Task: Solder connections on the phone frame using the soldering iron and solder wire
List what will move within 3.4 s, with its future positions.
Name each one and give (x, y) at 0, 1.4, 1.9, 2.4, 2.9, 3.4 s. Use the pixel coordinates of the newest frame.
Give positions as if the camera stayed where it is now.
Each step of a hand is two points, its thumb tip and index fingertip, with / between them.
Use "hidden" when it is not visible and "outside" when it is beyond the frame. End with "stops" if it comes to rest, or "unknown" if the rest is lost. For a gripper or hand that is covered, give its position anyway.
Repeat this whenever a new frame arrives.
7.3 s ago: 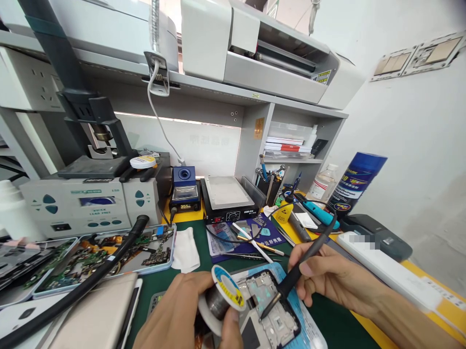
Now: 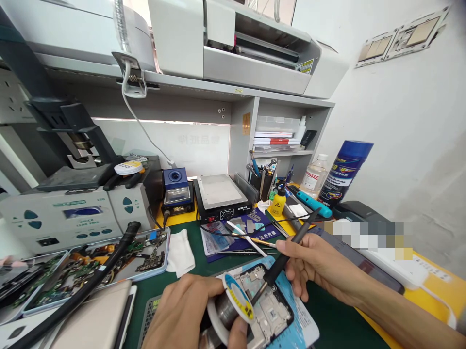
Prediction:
right hand: (275, 242)/(290, 280) (285, 252)/(286, 257) (288, 259)/(286, 258) stops

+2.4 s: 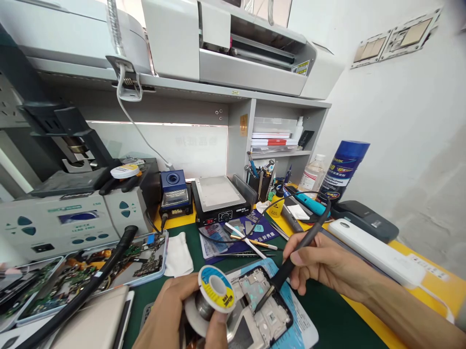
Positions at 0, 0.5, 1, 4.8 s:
right hand: (289, 259)/(288, 258) (288, 259)/(287, 258) (289, 260)/(287, 259) (277, 243)/(293, 277)

